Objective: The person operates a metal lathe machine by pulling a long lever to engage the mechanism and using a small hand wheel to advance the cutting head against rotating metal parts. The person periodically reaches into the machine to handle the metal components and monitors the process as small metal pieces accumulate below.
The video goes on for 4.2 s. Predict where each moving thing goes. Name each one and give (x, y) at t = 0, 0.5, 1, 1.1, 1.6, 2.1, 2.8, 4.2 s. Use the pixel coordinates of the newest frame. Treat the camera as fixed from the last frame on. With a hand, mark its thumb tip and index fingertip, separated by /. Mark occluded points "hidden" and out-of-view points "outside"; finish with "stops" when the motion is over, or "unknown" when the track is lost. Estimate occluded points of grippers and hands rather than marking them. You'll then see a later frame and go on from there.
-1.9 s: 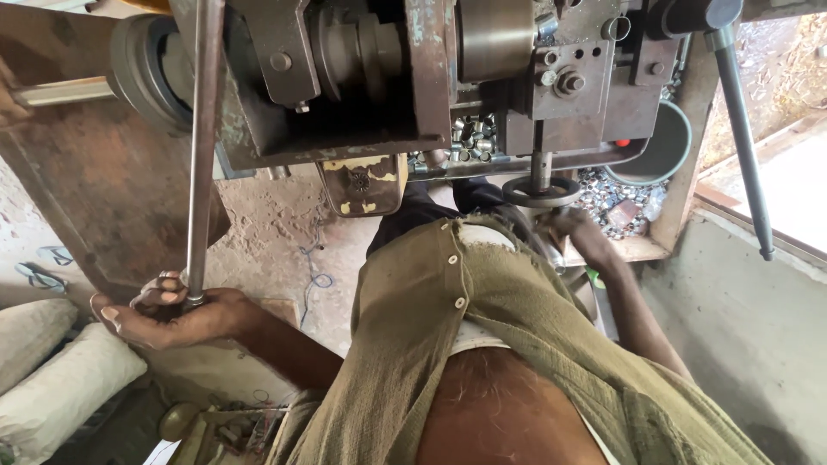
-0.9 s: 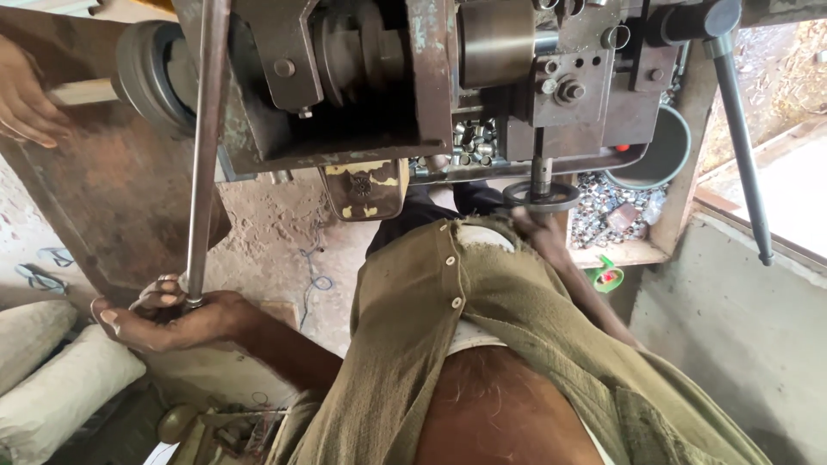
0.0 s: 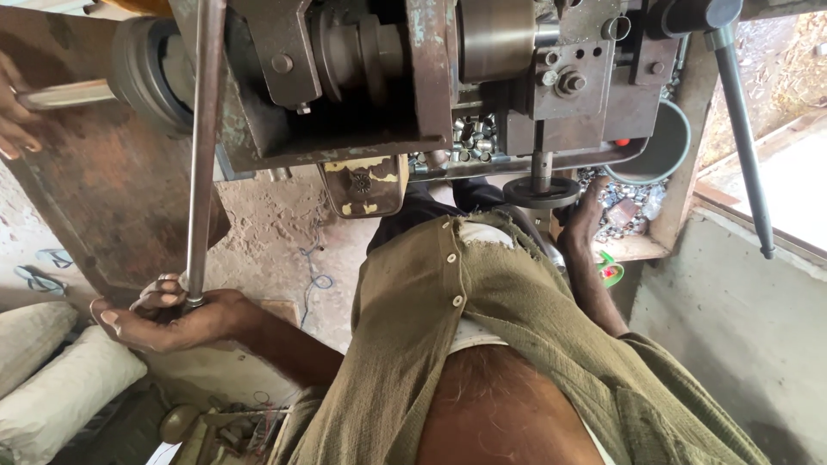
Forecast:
long steel lever with knob: (203, 149) (204, 154) (223, 151) (218, 150) (239, 148) (240, 146) (203, 144) (210, 148)
left hand: (155, 287)/(117, 313) (152, 283)/(110, 310) (179, 295)/(136, 322) (186, 289)/(142, 320) (211, 297)/(173, 321) (213, 296)/(175, 319) (171, 289)/(125, 323) (174, 288)/(124, 319)
right hand: (609, 181)/(563, 195) (545, 191)/(536, 201) (528, 195)/(513, 193) (510, 195)/(511, 195) (525, 194)/(514, 185) (509, 195)/(514, 200) (515, 213)/(514, 203) (585, 190)/(553, 212)

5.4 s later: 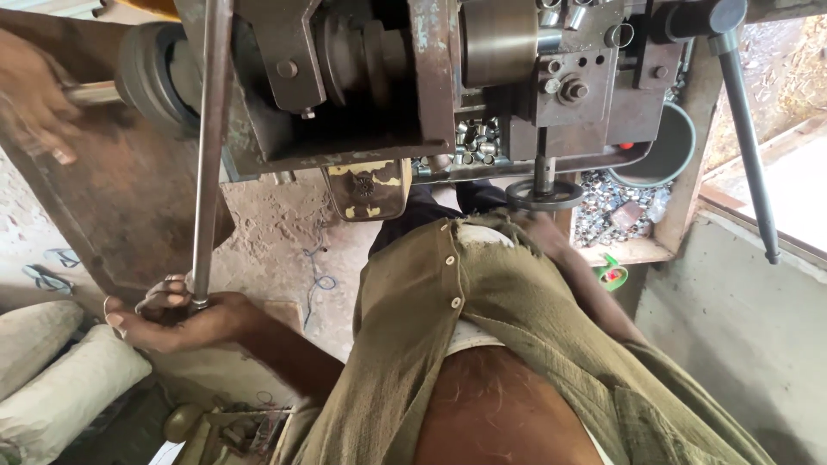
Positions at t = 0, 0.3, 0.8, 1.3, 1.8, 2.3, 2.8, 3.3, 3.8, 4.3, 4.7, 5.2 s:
long steel lever with knob: (209, 151) (209, 152) (209, 154) (206, 154) (207, 152) (226, 156) (203, 147) (207, 149) (206, 151) (207, 151) (205, 149) (226, 152)
left hand: (170, 284)/(123, 322) (170, 297)/(123, 324) (167, 297)/(123, 322) (158, 307)/(116, 319) (159, 308)/(123, 310) (168, 318)/(145, 310) (164, 293)/(123, 321) (153, 316)/(112, 317) (156, 315)/(126, 315) (129, 331)/(134, 296) (160, 304)/(124, 311) (197, 295)/(153, 327)
right hand: (522, 219)/(518, 209) (521, 207)/(521, 195) (606, 184)/(560, 193) (606, 186)/(568, 213) (562, 199)/(554, 203) (538, 199)/(519, 193) (552, 224)/(546, 228) (584, 191)/(555, 196) (605, 189)/(563, 212) (563, 195)/(545, 217) (566, 206)/(556, 210) (523, 200)/(517, 194)

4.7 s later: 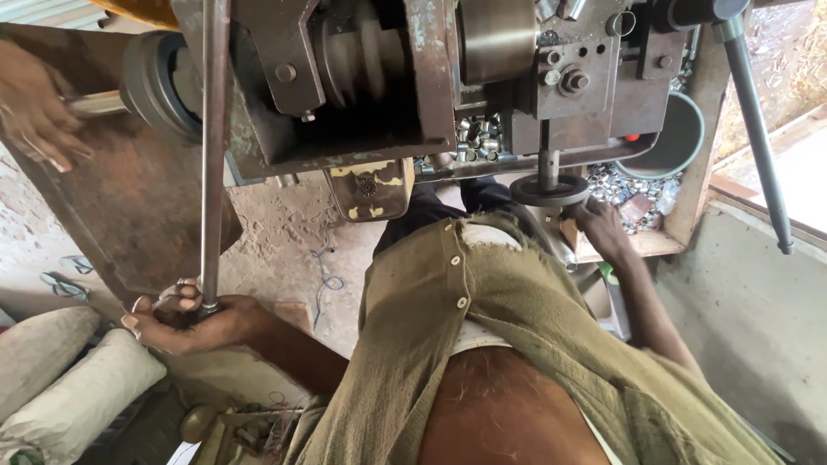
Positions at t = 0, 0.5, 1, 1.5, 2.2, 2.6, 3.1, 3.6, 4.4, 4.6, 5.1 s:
long steel lever with knob: (213, 152) (234, 155) (215, 152) (218, 152) (217, 150) (213, 148) (254, 153) (297, 137) (272, 162) (272, 154) (256, 153)
small metal hand wheel: (549, 190) (550, 190) (549, 191) (550, 190) (549, 188) (549, 187) (537, 187) (532, 199) (554, 171) stops
left hand: (173, 304)/(138, 312) (208, 296)/(167, 327) (195, 296)/(160, 324) (175, 310)/(142, 319) (175, 304)/(144, 315) (170, 292)/(131, 313) (209, 293)/(184, 301) (303, 267)/(275, 253) (306, 278)/(308, 267) (311, 290)/(305, 268) (295, 286)/(283, 276)
right hand: (574, 203)/(565, 206) (531, 197)/(525, 191) (529, 200)/(530, 199) (619, 182)/(573, 203) (585, 185)/(562, 209) (571, 195)/(560, 200) (570, 200)/(557, 205) (538, 201)/(521, 185) (574, 221)/(578, 225) (574, 255)/(579, 255) (550, 311)/(551, 302)

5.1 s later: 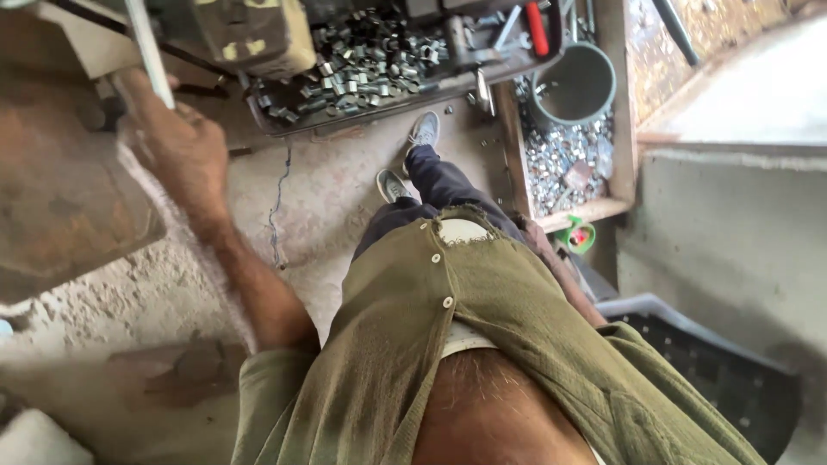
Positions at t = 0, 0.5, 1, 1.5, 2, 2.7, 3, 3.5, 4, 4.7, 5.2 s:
long steel lever with knob: (146, 39) (48, 287) (80, 190) (120, 68) outside stops
dark feed lever with round hub: (672, 26) (672, 26) (672, 26) (672, 26) (672, 26) (672, 26) (672, 26) (672, 26) (672, 26) outside outside
left hand: (177, 111)/(155, 81) (106, 310)/(41, 300) outside outside (393, 161)/(390, 177) (372, 154)/(370, 156) (332, 146)/(332, 147) (344, 152)/(347, 150) (346, 127)/(343, 124) outside outside
right hand: (502, 221)/(503, 217) (487, 217)/(485, 208) (475, 218)/(475, 215) (503, 188)/(504, 184) outside outside outside outside outside outside outside

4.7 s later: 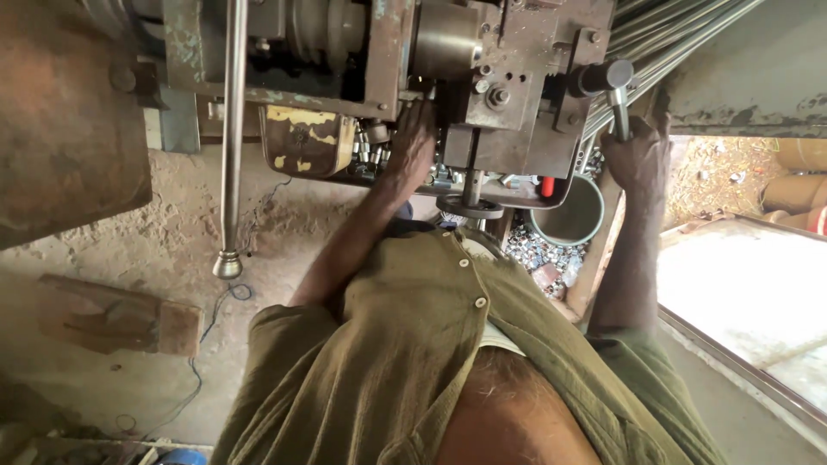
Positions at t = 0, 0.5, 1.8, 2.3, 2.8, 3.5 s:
dark feed lever with round hub: (624, 139) (622, 137) (635, 143) (647, 160) (658, 144) (646, 118)
left hand: (422, 130)/(428, 101) (427, 94)/(433, 71) (397, 263)/(392, 257) (377, 325)/(364, 323) (378, 317)/(353, 315) (126, 228)/(80, 207)
right hand: (604, 135)/(622, 120) (601, 133)/(636, 114) (609, 135)/(621, 138) (621, 100)/(626, 109) (629, 90)/(631, 101) (627, 109)/(649, 99)

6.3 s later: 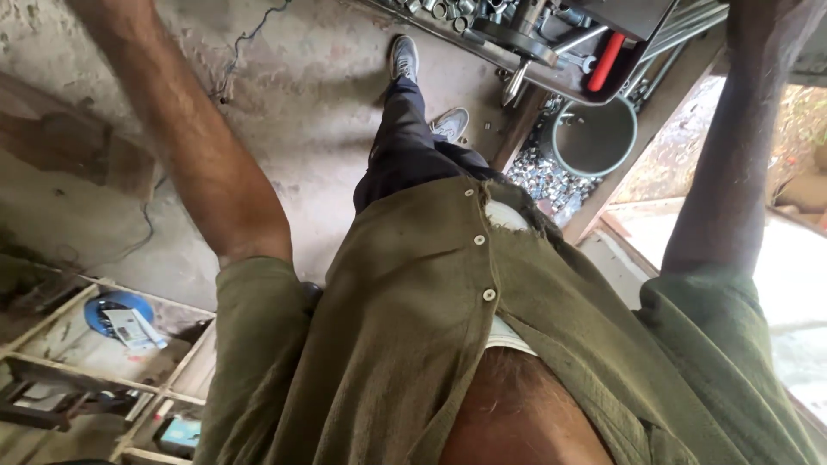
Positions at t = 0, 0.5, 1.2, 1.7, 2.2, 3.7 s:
small metal hand wheel: (516, 43) (516, 43) (516, 43) (516, 43) (516, 43) (469, 104)
dark feed lever with round hub: hidden outside (728, 34) (680, 128) (671, 117) (670, 93)
right hand: outside outside outside (682, 34)/(688, 68) (674, 40)/(688, 47) (470, 105)/(493, 103)

